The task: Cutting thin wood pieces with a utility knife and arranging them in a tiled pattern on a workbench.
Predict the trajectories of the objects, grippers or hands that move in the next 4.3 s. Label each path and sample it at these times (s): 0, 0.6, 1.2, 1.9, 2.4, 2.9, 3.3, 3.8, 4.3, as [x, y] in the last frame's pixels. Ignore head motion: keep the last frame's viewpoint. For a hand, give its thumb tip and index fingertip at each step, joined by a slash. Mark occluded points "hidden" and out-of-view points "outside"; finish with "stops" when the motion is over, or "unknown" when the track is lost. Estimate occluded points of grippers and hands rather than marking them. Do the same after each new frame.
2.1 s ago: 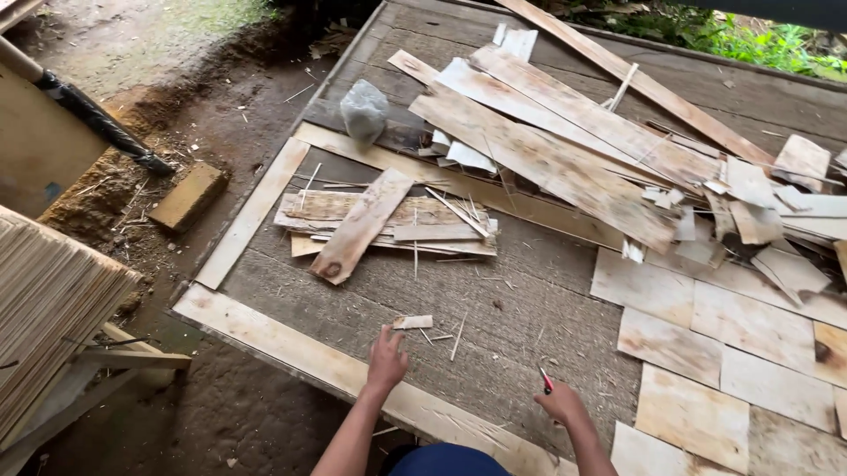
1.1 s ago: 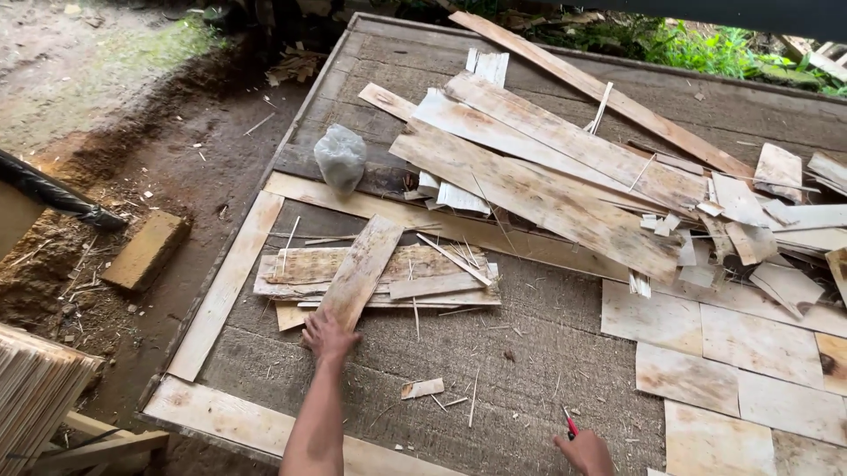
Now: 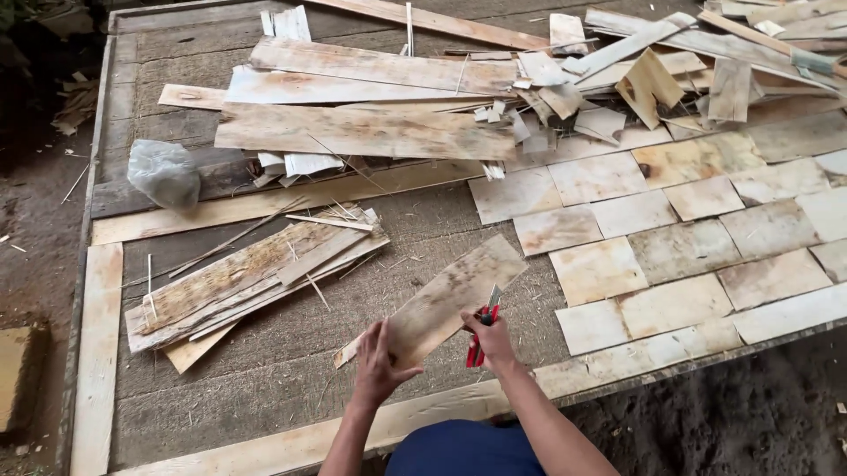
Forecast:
red utility knife: [484, 325] [502, 321] [495, 321] [511, 333] [560, 333] [555, 303] [523, 339] [517, 349] [540, 359]
veneer piece with a dark knot: [447, 301] [458, 300] [456, 299] [444, 311] [471, 339] [463, 339] [397, 297] [413, 329] [440, 349]
left hand: [423, 375]/[387, 320] [395, 335]/[382, 324] [386, 336]/[374, 325] [373, 346]/[368, 334] [402, 349]/[376, 327] [440, 335]/[440, 320] [389, 313]/[376, 308] [373, 341]/[342, 347] [392, 367]/[352, 357]
right hand: [462, 314]/[471, 326] [481, 309]/[490, 319] [475, 308]/[484, 316] [495, 317]/[500, 331] [540, 320]/[544, 316] [530, 287]/[532, 288] [501, 324]/[497, 325] [496, 339]/[501, 333] [520, 351]/[524, 341]

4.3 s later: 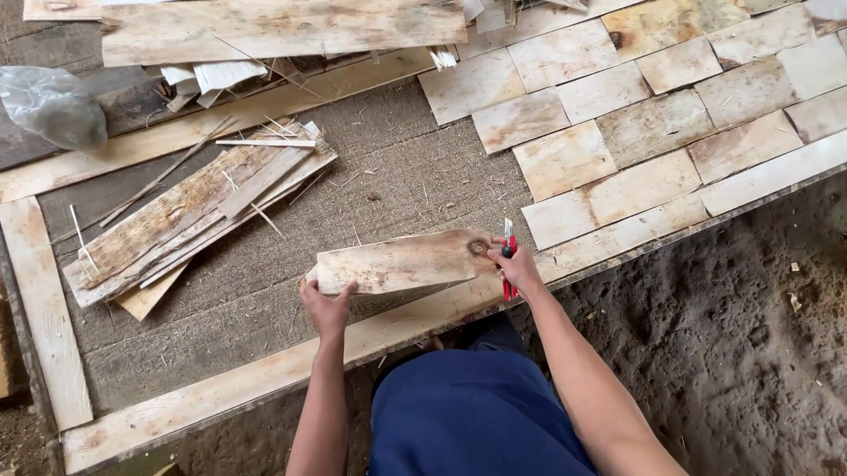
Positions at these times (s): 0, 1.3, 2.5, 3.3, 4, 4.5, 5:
red utility knife: [508, 258] [556, 234] [532, 236] [400, 190] [270, 153] [284, 178] [284, 196]
veneer piece with a dark knot: [406, 262] [461, 252] [440, 244] [286, 152] [48, 12] stops
bunch of thin wood slivers: [266, 143] [266, 143] [266, 143] [266, 143] [266, 143] [269, 177] [305, 212]
left hand: [360, 285]/[319, 281] [413, 291]/[375, 282] [370, 290]/[352, 288] [271, 289]/[240, 279] [251, 285]/[222, 277] stops
right hand: [488, 253]/[492, 243] [540, 236]/[536, 232] [508, 229]/[516, 228] [384, 177]/[389, 177] [269, 176]/[260, 144] [291, 188]/[273, 169] [282, 215]/[292, 204]

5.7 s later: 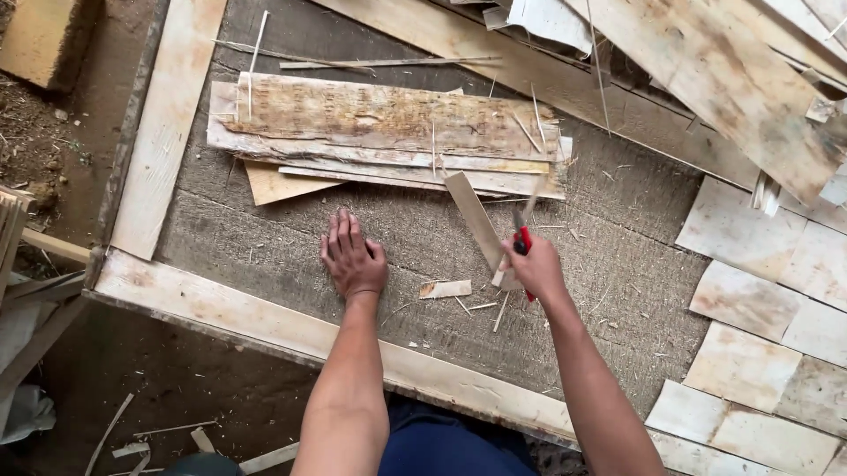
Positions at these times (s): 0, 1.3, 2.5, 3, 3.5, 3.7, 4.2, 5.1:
red utility knife: [523, 245] [513, 303] [536, 136] [538, 122] [512, 114] [477, 108] [429, 129] [519, 38]
bunch of thin wood slivers: [517, 231] [496, 271] [505, 113] [515, 91] [484, 90] [458, 97] [401, 112] [474, 101]
right hand: [498, 247]/[504, 256] [496, 308]/[505, 306] [515, 137]/[530, 146] [504, 122]/[520, 123] [490, 126]/[500, 131] [455, 128]/[462, 116] [420, 151]/[422, 150] [456, 111]/[462, 114]

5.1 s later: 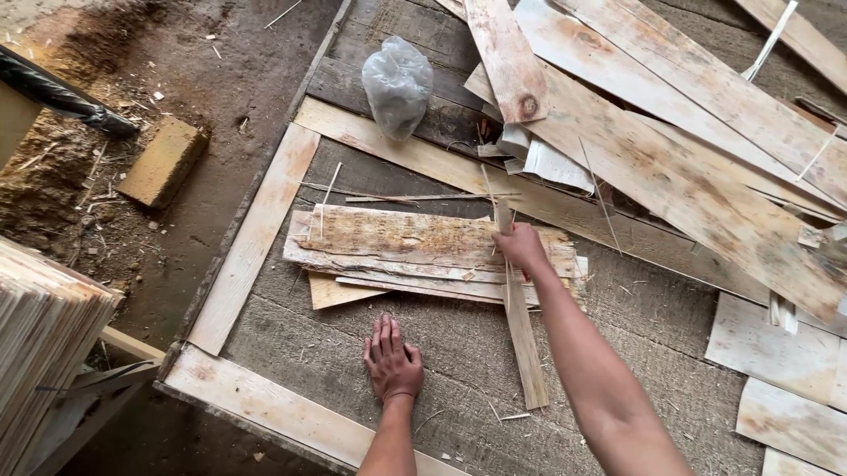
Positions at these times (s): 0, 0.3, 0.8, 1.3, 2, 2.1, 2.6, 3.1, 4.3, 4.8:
red utility knife: [541, 190] [573, 163] [504, 228] [503, 239] [547, 262] [560, 306] [574, 403] outside outside [680, 470]
long speckled veneer piece: [430, 239] [430, 239] [430, 239] [436, 238] [464, 255] [471, 280] [480, 334] [538, 369] [535, 393] [556, 387]
narrow wood strip: [525, 346] [525, 346] [525, 346] [525, 346] [525, 346] [525, 346] [525, 346] [565, 442] [450, 475] outside
small wood scrap: hidden [627, 109] [633, 89] [633, 89] [633, 89] [633, 89] hidden hidden hidden hidden
bunch of thin wood slivers: [503, 225] [575, 110] [565, 75] stops
left hand: [411, 347]/[394, 320] [410, 347]/[395, 320] [411, 348]/[395, 321] [410, 347]/[395, 320] [407, 347]/[396, 325] [409, 346]/[394, 323] [412, 355]/[392, 338] [487, 374]/[481, 372] [411, 377]/[417, 365] [533, 412]/[525, 393]
right hand: [491, 238]/[496, 240] [602, 98]/[576, 118] [487, 258]/[500, 216] [488, 271]/[505, 228] [528, 273]/[529, 266] [537, 309]/[537, 305] [549, 387]/[556, 374] [623, 456]/[634, 461] [633, 465]/[639, 463] [655, 458]/[654, 448]

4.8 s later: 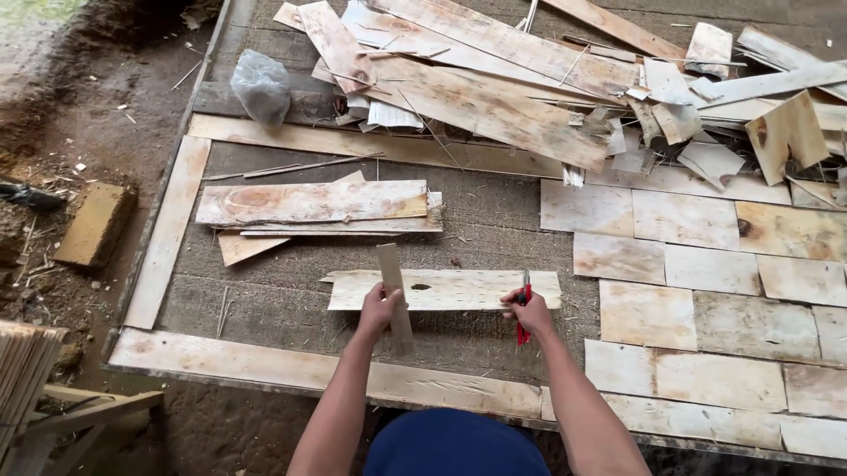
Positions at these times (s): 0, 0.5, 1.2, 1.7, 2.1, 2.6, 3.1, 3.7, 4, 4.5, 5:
red utility knife: [524, 307] [532, 308] [472, 335] [452, 329] [460, 325] [485, 326] [461, 330] [462, 327] stops
narrow wood strip: [394, 297] [426, 306] [431, 298] [424, 294] [420, 288] [418, 297] [426, 301] [433, 298] [431, 295] stops
left hand: [405, 293]/[401, 285] [421, 305]/[411, 289] [430, 298]/[423, 284] [425, 297]/[422, 283] [413, 290]/[422, 269] [424, 298]/[426, 295] [428, 294]/[425, 286] [430, 298]/[422, 276] [427, 299]/[422, 273] [425, 303]/[422, 273] [428, 308]/[429, 282]
right hand: [507, 305]/[504, 297] [516, 306]/[511, 302] [451, 334]/[453, 332] [431, 332]/[436, 328] [444, 323]/[444, 320] [465, 311]/[468, 315] [441, 329]/[445, 327] stops

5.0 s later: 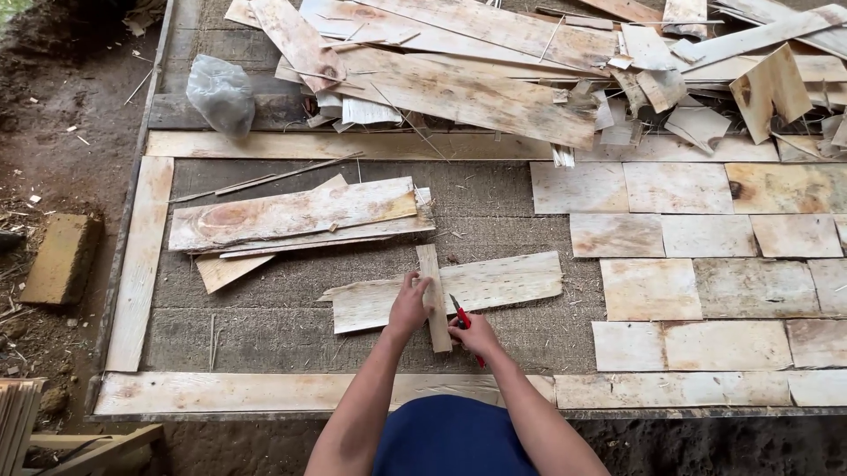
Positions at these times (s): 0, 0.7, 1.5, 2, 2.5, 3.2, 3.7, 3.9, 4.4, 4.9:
red utility knife: [464, 324] [462, 321] [454, 314] [459, 317] [458, 316] [459, 316] [459, 317] [458, 317] [458, 316] [449, 294]
right hand: [448, 329]/[449, 326] [448, 327]/[448, 324] [441, 325]/[441, 322] [443, 325]/[443, 321] [444, 324]/[444, 320] [444, 325]/[445, 322] [445, 324]/[446, 321] [445, 324]/[445, 321] [446, 325]/[446, 327] [434, 295]/[446, 305]

